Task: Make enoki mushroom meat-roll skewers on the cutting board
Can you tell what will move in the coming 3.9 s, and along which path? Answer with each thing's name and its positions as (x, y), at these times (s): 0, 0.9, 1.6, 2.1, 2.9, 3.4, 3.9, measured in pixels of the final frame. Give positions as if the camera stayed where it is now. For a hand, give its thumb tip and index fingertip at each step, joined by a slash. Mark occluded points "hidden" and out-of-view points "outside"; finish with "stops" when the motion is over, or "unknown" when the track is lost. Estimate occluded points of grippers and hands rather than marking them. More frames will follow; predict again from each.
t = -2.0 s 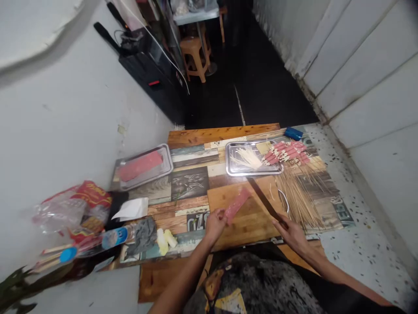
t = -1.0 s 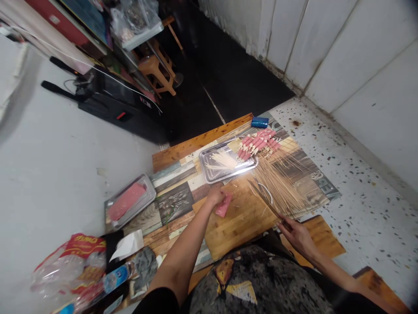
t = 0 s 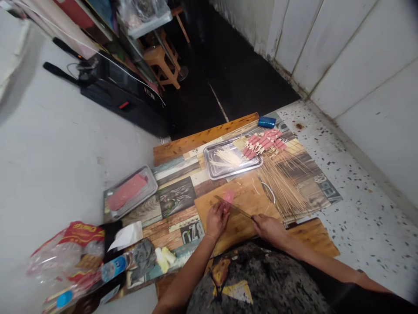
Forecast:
cleaver with wooden handle: (238, 209) (235, 209) (235, 211) (235, 211) (235, 212) (235, 211) (251, 200)
left hand: (227, 212)/(226, 204) (226, 210)/(227, 203) (226, 210)/(227, 203) (226, 210)/(227, 203) (226, 210)/(227, 204) (226, 210)/(227, 204) (223, 207)/(219, 198)
right hand: (255, 222)/(254, 222) (252, 222)/(252, 223) (252, 223)/(252, 224) (251, 223)/(252, 224) (251, 223)/(252, 224) (249, 220)/(251, 223) (265, 219)/(263, 221)

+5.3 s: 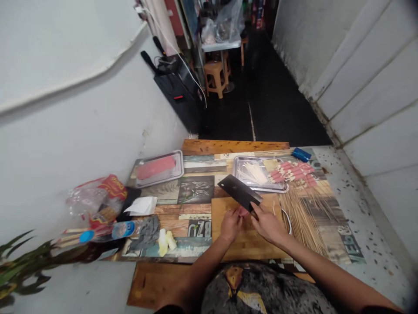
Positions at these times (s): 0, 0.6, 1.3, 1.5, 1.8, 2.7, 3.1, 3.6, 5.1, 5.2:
cleaver with wooden handle: (240, 193) (206, 169) (198, 175) stops
pink meat slice: (242, 212) (243, 211) (243, 209) (241, 211) (242, 211) (233, 224) (232, 225) (234, 229) stops
pink meat slice: hidden hidden hidden hidden hidden (246, 215) (243, 216) (246, 211) (259, 233) (259, 233)
left hand: (240, 217)/(242, 209) (197, 240)/(203, 232) (199, 234)/(204, 229) (223, 225)/(226, 219) (239, 216)/(239, 208) (221, 229)/(223, 224) (233, 238)/(234, 232) (232, 230)/(233, 226) (251, 188)/(255, 181) (256, 186)/(260, 179)
right hand: (252, 216)/(250, 203) (202, 185)/(206, 175) (197, 198)/(201, 189) (242, 199)/(242, 197) (250, 204)/(248, 202) (248, 231)/(250, 231) (240, 214)/(245, 210) (247, 205)/(251, 210) (259, 181)/(259, 180) (263, 182)/(261, 182)

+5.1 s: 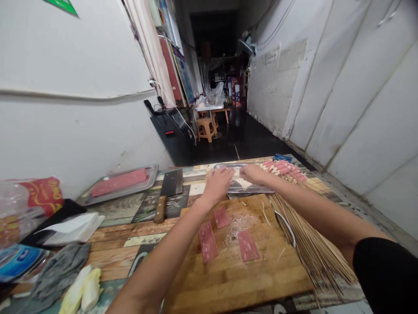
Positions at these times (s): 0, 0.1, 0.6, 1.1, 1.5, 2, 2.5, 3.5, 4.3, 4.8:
small bunch of enoki mushrooms: (238, 177) (241, 176) (247, 181) (244, 190) (246, 219) (250, 249) (250, 252) (249, 248) hidden hidden
left hand: (231, 182)/(235, 173) (236, 178)/(240, 171) (248, 186)/(246, 193) (247, 198)/(244, 204) (248, 212)/(254, 210) (248, 251)/(252, 253) (247, 263)/(256, 256) (251, 258)/(252, 255) (251, 258)/(253, 254) (253, 247)/(251, 252)
right hand: (241, 176)/(241, 178) (244, 173)/(242, 176) (255, 176)/(251, 178) (249, 198)/(253, 204) (246, 214)/(245, 214) (252, 249)/(252, 249) (256, 261)/(251, 255) (253, 254)/(252, 256) (249, 249)/(243, 254) (250, 248)/(247, 249)

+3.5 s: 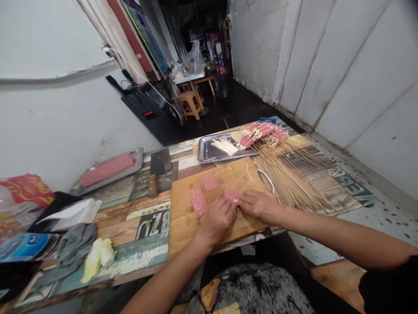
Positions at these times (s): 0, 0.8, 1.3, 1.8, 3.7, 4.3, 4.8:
left hand: (236, 208)/(237, 206) (236, 207)/(238, 205) (237, 199)/(237, 204) (235, 201)/(237, 201) (233, 201)/(234, 202) (231, 202)/(234, 196) (233, 199)/(233, 205)
right hand: (240, 206)/(239, 208) (234, 202)/(230, 206) (235, 201)/(234, 202) (235, 200)/(237, 201) unknown

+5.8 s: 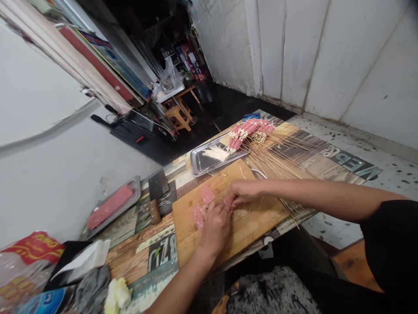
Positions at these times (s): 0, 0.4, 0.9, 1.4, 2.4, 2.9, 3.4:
left hand: (232, 208)/(234, 207) (230, 207)/(233, 211) (230, 208)/(232, 206) (231, 204)/(232, 210) (229, 200)/(231, 204) stops
right hand: (232, 208)/(233, 211) (231, 208)/(232, 206) (227, 207)/(232, 208) (230, 205)/(232, 204) (226, 204)/(233, 204) (228, 201)/(228, 202) (228, 198)/(233, 199)

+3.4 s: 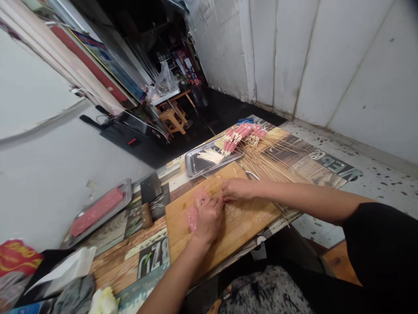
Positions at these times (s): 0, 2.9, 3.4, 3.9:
bamboo skewer: hidden (238, 210) (233, 205) (230, 202)
right hand: (222, 199)/(227, 200) (251, 224)/(251, 227) (241, 213)/(239, 215) (235, 205)/(236, 206)

